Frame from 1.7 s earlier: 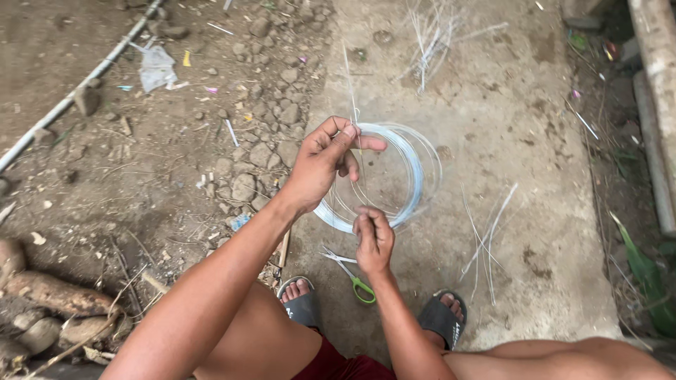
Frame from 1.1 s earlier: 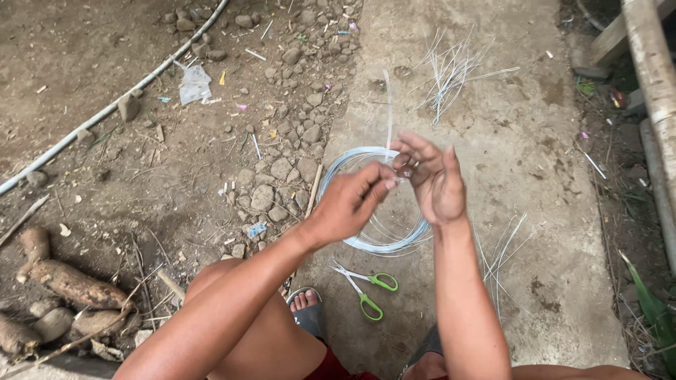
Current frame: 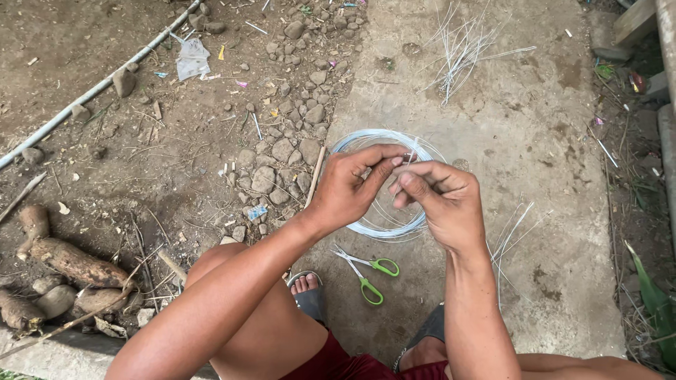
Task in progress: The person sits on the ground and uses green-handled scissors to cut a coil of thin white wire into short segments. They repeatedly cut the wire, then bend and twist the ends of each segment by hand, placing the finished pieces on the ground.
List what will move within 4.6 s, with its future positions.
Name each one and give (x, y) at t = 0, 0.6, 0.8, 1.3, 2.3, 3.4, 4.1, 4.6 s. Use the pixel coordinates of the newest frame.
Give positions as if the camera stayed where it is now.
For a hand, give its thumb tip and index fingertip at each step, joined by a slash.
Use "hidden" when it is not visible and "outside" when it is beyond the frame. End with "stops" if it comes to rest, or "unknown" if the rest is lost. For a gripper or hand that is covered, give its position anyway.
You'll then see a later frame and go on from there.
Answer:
bunch of thin white wire strands: (408, 161) (411, 163) (411, 166) (409, 168) (413, 175) (402, 171) (403, 172) (394, 168)
left hand: (394, 163)/(404, 150) (397, 173)/(417, 156) (401, 176)/(413, 160) (400, 175)/(406, 169) (403, 182)/(410, 178) (393, 181)/(396, 171) (384, 182)/(396, 164) (384, 175)/(389, 166)
right hand: (405, 179)/(397, 172) (406, 169)/(420, 152) (411, 170)/(421, 158) (434, 159)/(427, 155) (448, 151)/(433, 154) (400, 170)/(405, 165) (418, 181)/(410, 178) (397, 192)/(419, 162)

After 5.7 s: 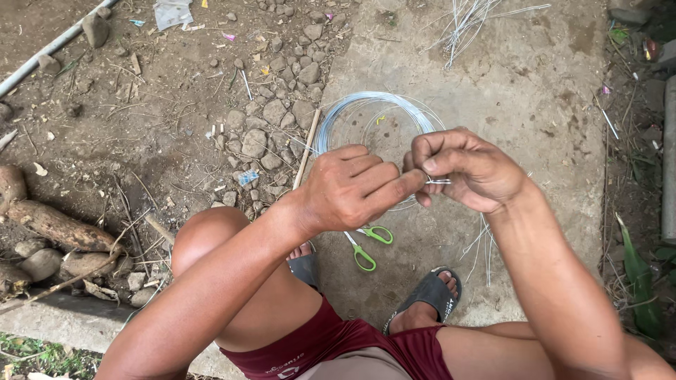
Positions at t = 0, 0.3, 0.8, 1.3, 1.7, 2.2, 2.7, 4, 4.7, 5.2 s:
bunch of thin white wire strands: (426, 180) (419, 162) (412, 145) (418, 164) (421, 174) (426, 192) (418, 161) (420, 171) (417, 182) (397, 138)
left hand: (403, 188)/(419, 175) (395, 172)/(410, 153) (397, 155)/(405, 139) (405, 173)/(407, 161) (391, 182)/(411, 169) (395, 192)/(415, 180) (396, 171)/(407, 154) (408, 178)/(402, 169) (386, 184)/(404, 173) (396, 150)/(386, 142)
right hand: (433, 162)/(432, 174) (427, 156)/(419, 163) (424, 161)/(427, 163) (410, 163)/(428, 159) (431, 174)/(428, 172) (435, 172)/(429, 184) (430, 158)/(421, 162) (417, 171)/(435, 165) (424, 168)/(416, 174) (442, 132)/(414, 144)

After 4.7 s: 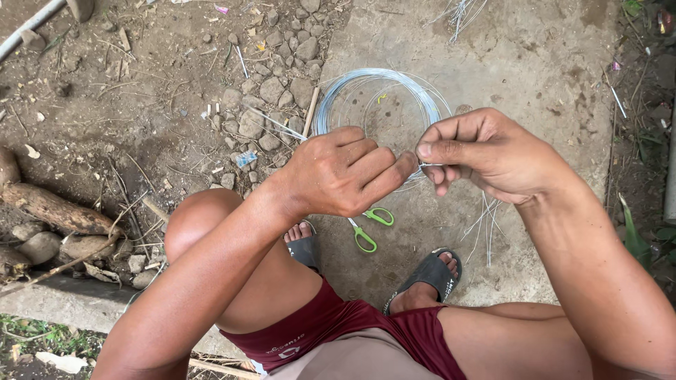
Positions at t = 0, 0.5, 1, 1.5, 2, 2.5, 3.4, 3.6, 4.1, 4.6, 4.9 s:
bunch of thin white wire strands: (420, 165) (400, 118) (398, 111) (381, 125) (381, 124) (378, 108) (282, 94) (294, 122) (273, 125) (248, 106) (249, 117)
left hand: (388, 168)/(407, 155) (398, 131)/(389, 123) (394, 124)/(397, 110) (371, 103)/(359, 105) (379, 106)/(373, 109) (347, 77)/(346, 85) (347, 138)/(365, 109) (323, 141)/(361, 127) (332, 143)/(357, 130) (320, 139)/(350, 129) (349, 152)/(358, 145)
right hand: (429, 150)/(420, 156) (449, 111)/(418, 125) (385, 144)/(379, 130) (381, 142)/(384, 121) (389, 138)/(384, 122) (397, 135)/(384, 118) (382, 138)/(371, 140) (396, 149)/(381, 141) (370, 150)/(365, 147) (393, 153)/(378, 160) (377, 152)/(368, 155)

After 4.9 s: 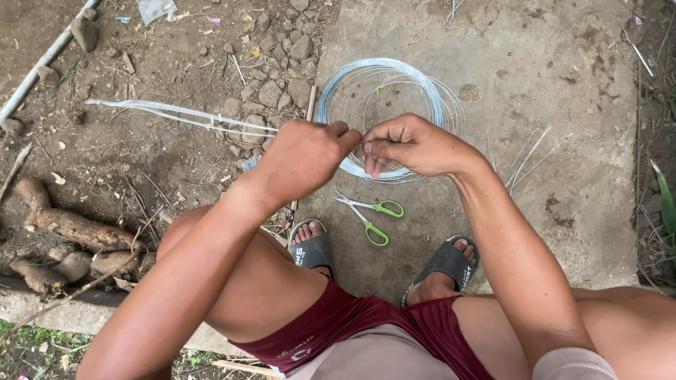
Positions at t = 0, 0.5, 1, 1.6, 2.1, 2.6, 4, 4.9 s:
green-handled scissors: (368, 213) (369, 210) (381, 208) (362, 186) (362, 158) (361, 154) (290, 133) (435, 128)
bunch of thin white wire strands: (232, 125) (191, 127) (191, 153) (202, 160) (197, 174) (205, 169) (110, 192) (265, 104)
left hand: (337, 149)/(346, 141) (288, 115)/(305, 110) (279, 108)/(304, 99) (287, 100)/(318, 88) (310, 119)/(341, 106) (310, 118)/(338, 105) (195, 104)/(216, 85) (153, 41)/(155, 20)
right hand: (367, 146)/(359, 150) (371, 229)/(378, 205) (384, 228)/(395, 225) (360, 218)/(357, 205) (357, 195)/(346, 174) (353, 192)/(349, 175) (283, 154)/(291, 165) (383, 119)/(393, 109)

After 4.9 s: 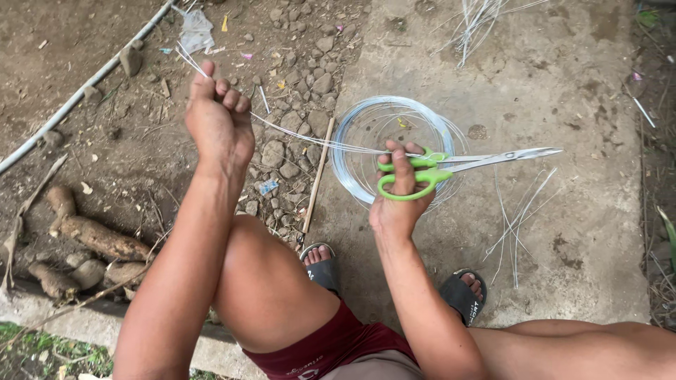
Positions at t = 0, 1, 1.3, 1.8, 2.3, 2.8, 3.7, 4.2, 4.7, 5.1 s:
green-handled scissors: (449, 165) (403, 155) (403, 128) (367, 195) (370, 185) stops
bunch of thin white wire strands: (296, 135) (393, 186) (395, 174) (392, 47) (410, 65) stops
left hand: (207, 77)/(211, 61) (372, 185)/(377, 176) (384, 169)/(373, 170) (334, 110)/(330, 116) (350, 124)/(342, 131) (349, 124)/(339, 137) (354, 124)/(344, 135) stops
right hand: (401, 154)/(410, 146) (407, 204)/(410, 195) (408, 167)/(419, 161) (371, 252)/(350, 202) (368, 240)/(347, 199) (373, 238)/(353, 204) (384, 245)/(351, 210) (384, 240)/(359, 204) (386, 247)/(358, 208) (380, 245)/(358, 208)

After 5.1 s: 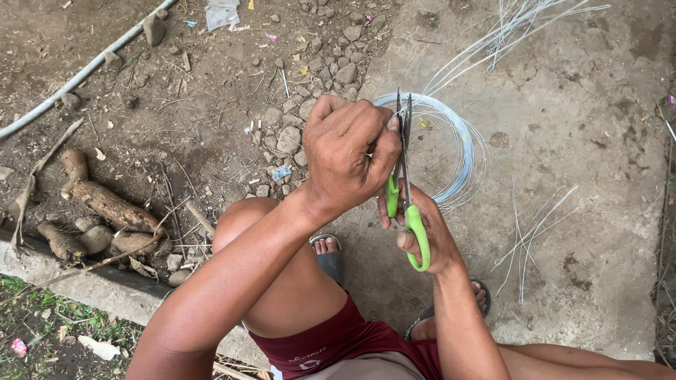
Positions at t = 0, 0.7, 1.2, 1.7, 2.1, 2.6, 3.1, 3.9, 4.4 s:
green-handled scissors: (402, 183) (406, 182) (401, 185) (407, 183) (413, 184) (420, 181) (424, 181) (426, 173) (426, 175)
bunch of thin white wire strands: (458, 63) (460, 64) (454, 65) (455, 66) (464, 69) (472, 75) (471, 82) (500, 100) (498, 77)
left hand: (393, 119)/(385, 131) (398, 119)/(389, 133) (391, 117)/(385, 131) (392, 120)/(386, 136) (400, 126)/(399, 139) (400, 121)/(408, 141) (399, 121)/(400, 144) (396, 120)/(400, 99) (392, 109)/(398, 88)
right hand: (404, 243)/(380, 204) (410, 239)/(388, 214) (410, 246)/(371, 206) (414, 243)/(383, 203) (420, 242)/(390, 207) (414, 236)/(396, 198) (417, 235)/(402, 196) (406, 214)/(413, 189) (409, 217)/(415, 191)

